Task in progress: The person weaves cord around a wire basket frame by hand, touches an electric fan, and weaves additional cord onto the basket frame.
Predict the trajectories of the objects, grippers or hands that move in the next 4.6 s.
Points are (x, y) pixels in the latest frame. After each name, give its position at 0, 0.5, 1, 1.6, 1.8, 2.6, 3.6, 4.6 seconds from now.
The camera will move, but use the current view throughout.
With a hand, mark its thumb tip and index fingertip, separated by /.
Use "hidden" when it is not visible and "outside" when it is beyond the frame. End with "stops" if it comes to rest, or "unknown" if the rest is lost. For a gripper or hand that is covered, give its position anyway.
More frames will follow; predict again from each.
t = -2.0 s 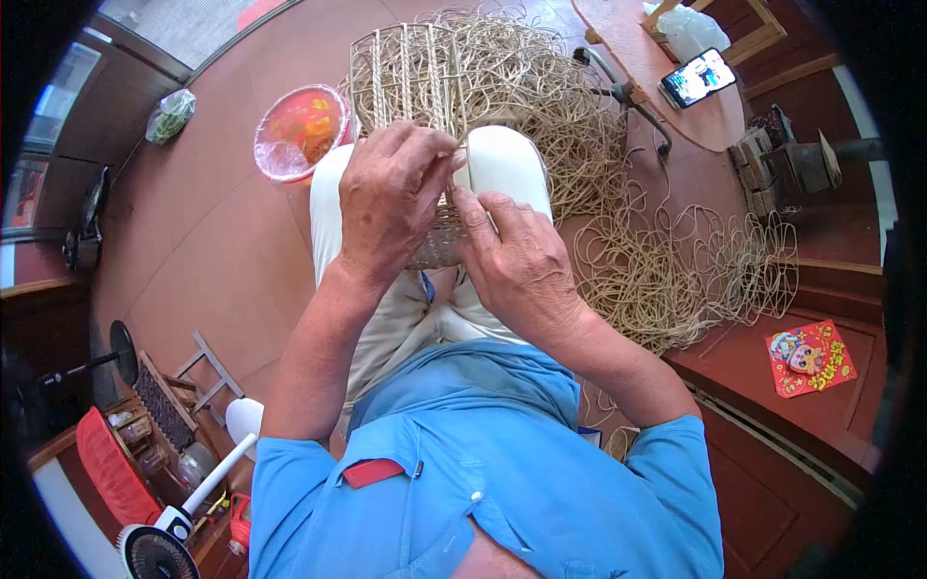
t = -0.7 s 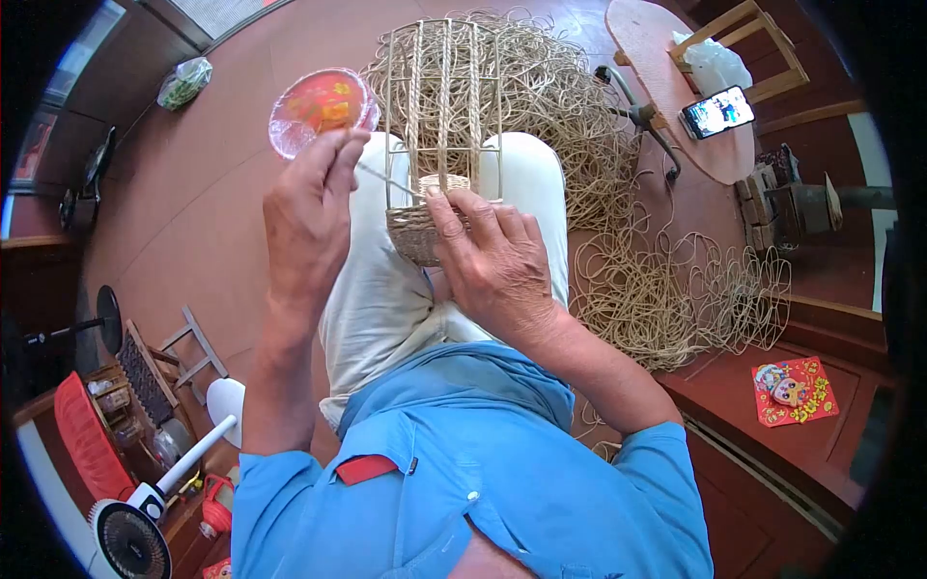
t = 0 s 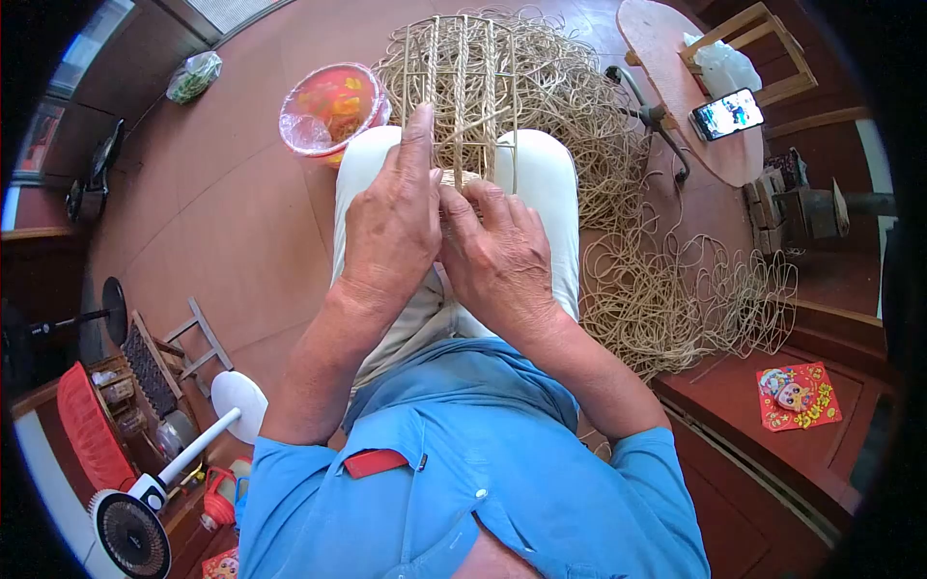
short tan weaving cord: (439, 177) (367, 201) (383, 193) (396, 173) (405, 174) (443, 198) (361, 184) (413, 188)
left hand: (434, 179)/(420, 107) (372, 198)/(359, 172) (369, 160)/(377, 146) (388, 173)/(392, 174) (394, 173)/(397, 174) (406, 190)/(402, 190) (385, 188)/(388, 185) (407, 195)/(403, 182)
right hand: (455, 237)/(447, 191) (437, 227)/(434, 191) (409, 207)/(422, 209) (421, 188)/(421, 172) (427, 185)/(439, 185) (497, 214)/(512, 213) (451, 199)/(455, 196) (433, 182)/(424, 158)

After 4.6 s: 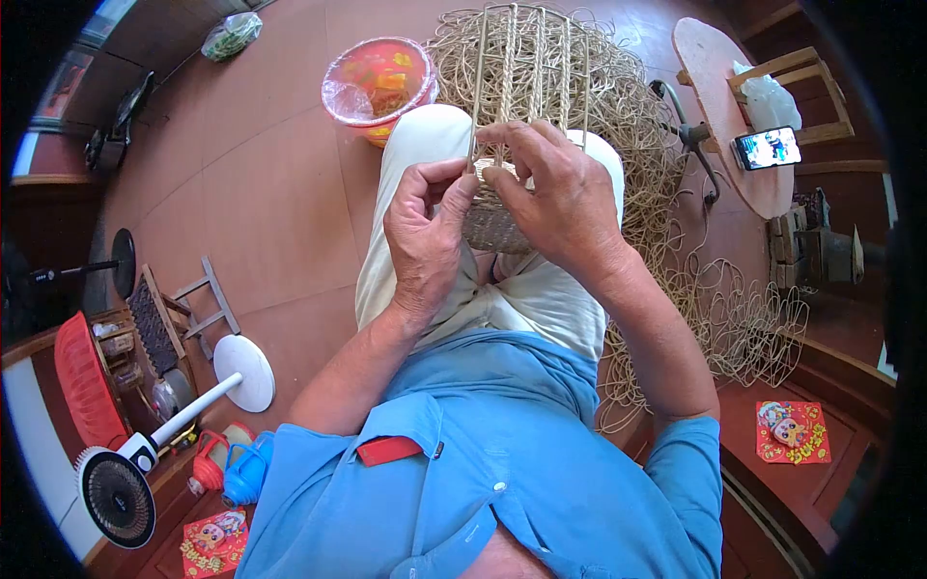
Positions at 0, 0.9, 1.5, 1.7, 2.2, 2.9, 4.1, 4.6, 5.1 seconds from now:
short tan weaving cord: (477, 171) (485, 185) (515, 185) (519, 176) (521, 186) (529, 187) (552, 183) stops
left hand: (469, 177)/(465, 163) (470, 186)/(456, 178) (476, 194)/(487, 171) (490, 193)/(500, 176) (510, 170)/(500, 166) (512, 188)/(515, 175) (539, 194)/(538, 179) (540, 185)/(536, 175) (542, 182)/(529, 176)
right hand: (500, 168)/(493, 142) (505, 201)/(521, 194) (541, 197)/(560, 202) (541, 181)/(560, 184) (567, 182)/(596, 140) (540, 204)/(544, 146) (567, 180)/(576, 141) (559, 173)/(578, 130) (563, 174)/(572, 131)

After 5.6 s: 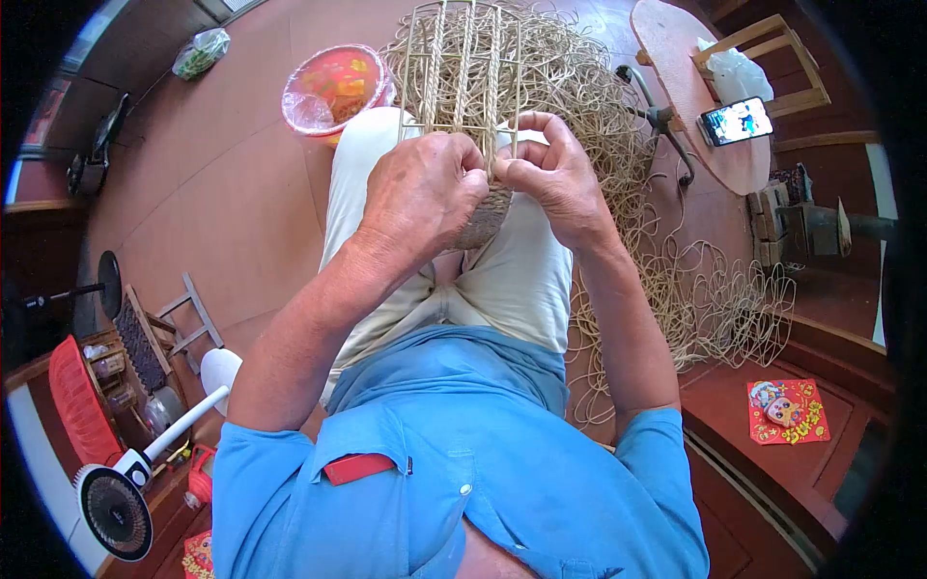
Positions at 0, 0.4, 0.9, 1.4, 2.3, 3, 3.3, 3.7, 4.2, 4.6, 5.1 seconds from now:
wire basket frame partly woven with cord: (461, 127) (458, 127) (455, 131) (445, 133) (429, 151) stops
left hand: (475, 176)/(468, 174) (478, 183)/(471, 182) (368, 171)/(374, 160) (389, 178)/(403, 199) (321, 150)/(336, 168) (339, 153)/(345, 162) (327, 159)/(324, 171) (256, 276)/(265, 268) (142, 466)/(156, 470) (135, 468)/(149, 479) (135, 476)/(151, 468)
right hand: (498, 164)/(509, 126) (496, 174)/(508, 134) (497, 178)/(518, 130) (495, 202)/(507, 173) (576, 133)/(581, 123) (568, 136)/(572, 127) (595, 110)/(592, 113) (580, 67)/(565, 69) (527, 64)/(519, 68) stops

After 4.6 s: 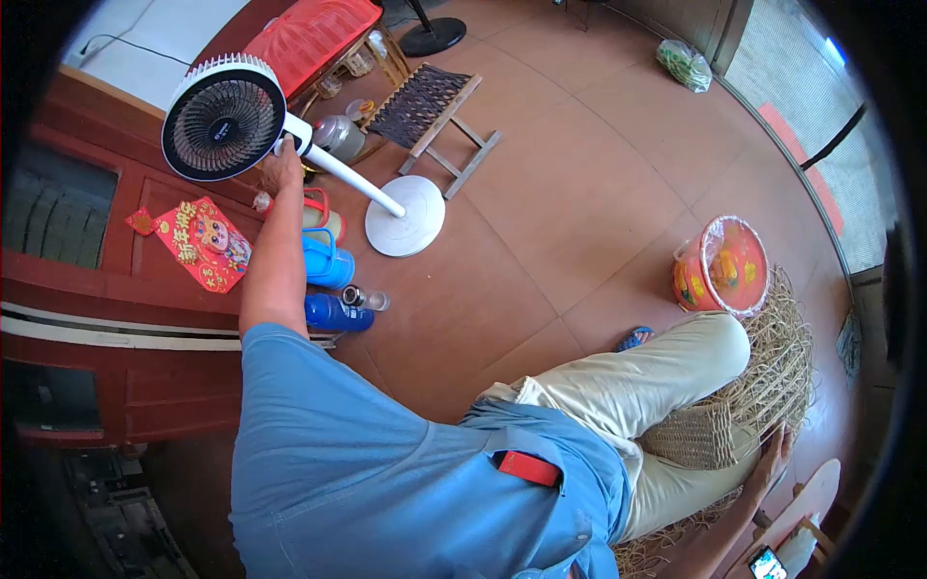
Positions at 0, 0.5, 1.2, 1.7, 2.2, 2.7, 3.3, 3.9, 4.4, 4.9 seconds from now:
long tan weaving cord: hidden hidden (768, 497) (740, 524) (719, 465) (682, 511) (743, 472) (693, 459) (681, 447) (693, 459)
left hand: (288, 135)/(277, 154) (277, 136)/(294, 155) (742, 452)/(768, 433) (720, 429)/(697, 441) (614, 76)/(615, 88) (729, 167)/(725, 174) (749, 317)/(738, 334) (542, 27)/(552, 34) (820, 276)/(806, 306) (642, 568)/(633, 558)
right hand: (781, 428)/(777, 420) (781, 427)/(777, 420) (801, 516)/(799, 498) outside/(750, 576) outside/(700, 575) outside/(718, 575) (729, 549)/(726, 548) outside outside (705, 525)/(719, 485)

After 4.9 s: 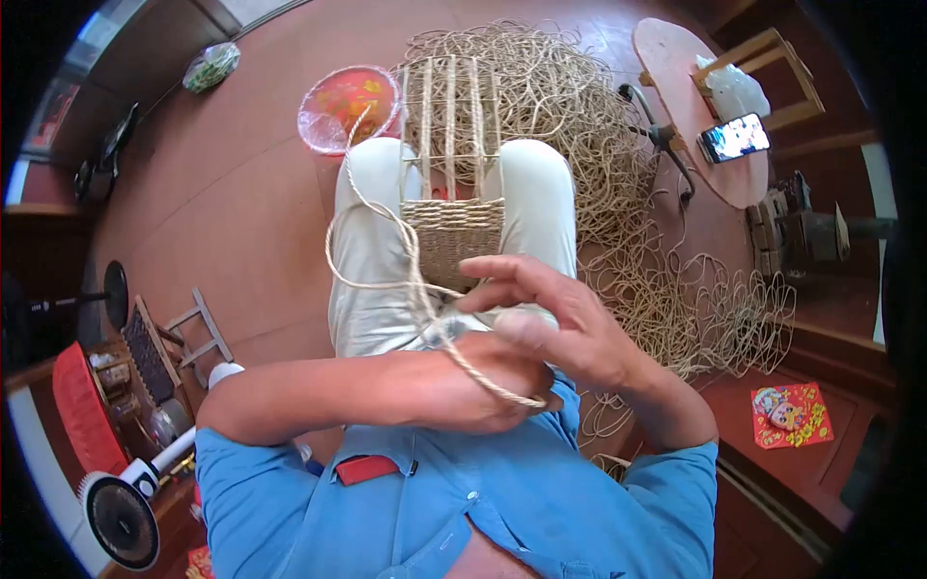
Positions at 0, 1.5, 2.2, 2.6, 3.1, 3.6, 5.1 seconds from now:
long tan weaving cord: (420, 289) hidden (631, 112) (610, 89) (611, 90) (608, 94) (605, 100)
left hand: (551, 402)/(538, 400) (470, 262)/(478, 258) (162, 502)/(167, 479) (146, 491)/(153, 470) (144, 484)/(150, 476) (143, 485)/(153, 475) (146, 491)/(151, 466)
right hand: (499, 319)/(476, 258) (506, 270)/(489, 235) (642, 123)/(629, 118) (620, 120)/(607, 118) (621, 125)/(606, 122) (621, 130)/(607, 124) (617, 135)/(604, 132)

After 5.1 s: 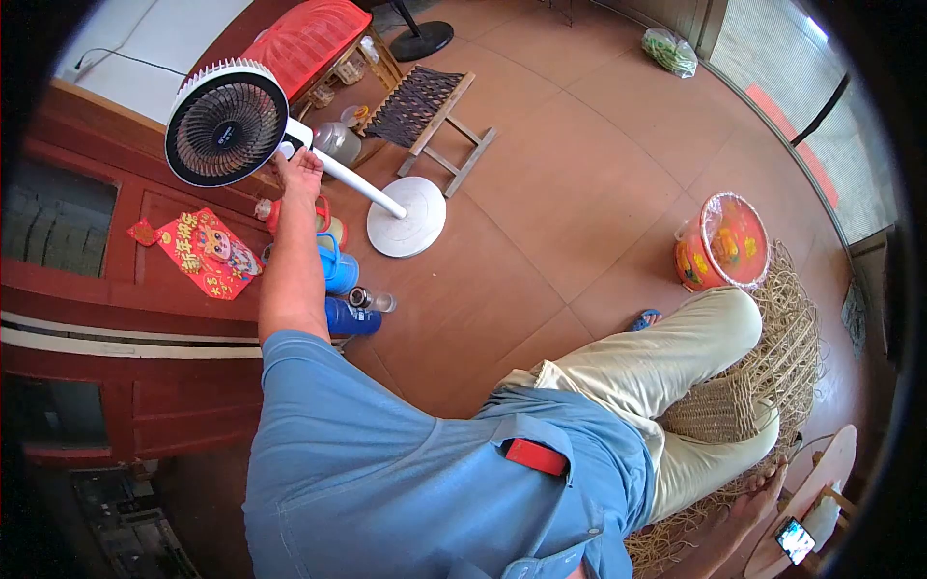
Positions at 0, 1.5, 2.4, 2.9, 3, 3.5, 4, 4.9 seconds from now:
wire basket frame partly woven with cord: (743, 401) (743, 401) (743, 401) (743, 401) (743, 401) (756, 385) stops
long tan weaving cord: (804, 446) (804, 446) (774, 448) (754, 448) stops
left hand: (272, 148)/(305, 145) (271, 141)/(296, 147) (391, 177)/(402, 188) (725, 312)/(717, 316) (754, 343)/(745, 345) (776, 386)/(772, 385) (774, 371)/(779, 373) (766, 417)/(774, 415)
right hand: (786, 466)/(783, 456) (782, 468)/(779, 458) (772, 458)/(771, 443) (761, 469)/(761, 464) (760, 473)/(759, 469) (752, 467)/(746, 462) stops

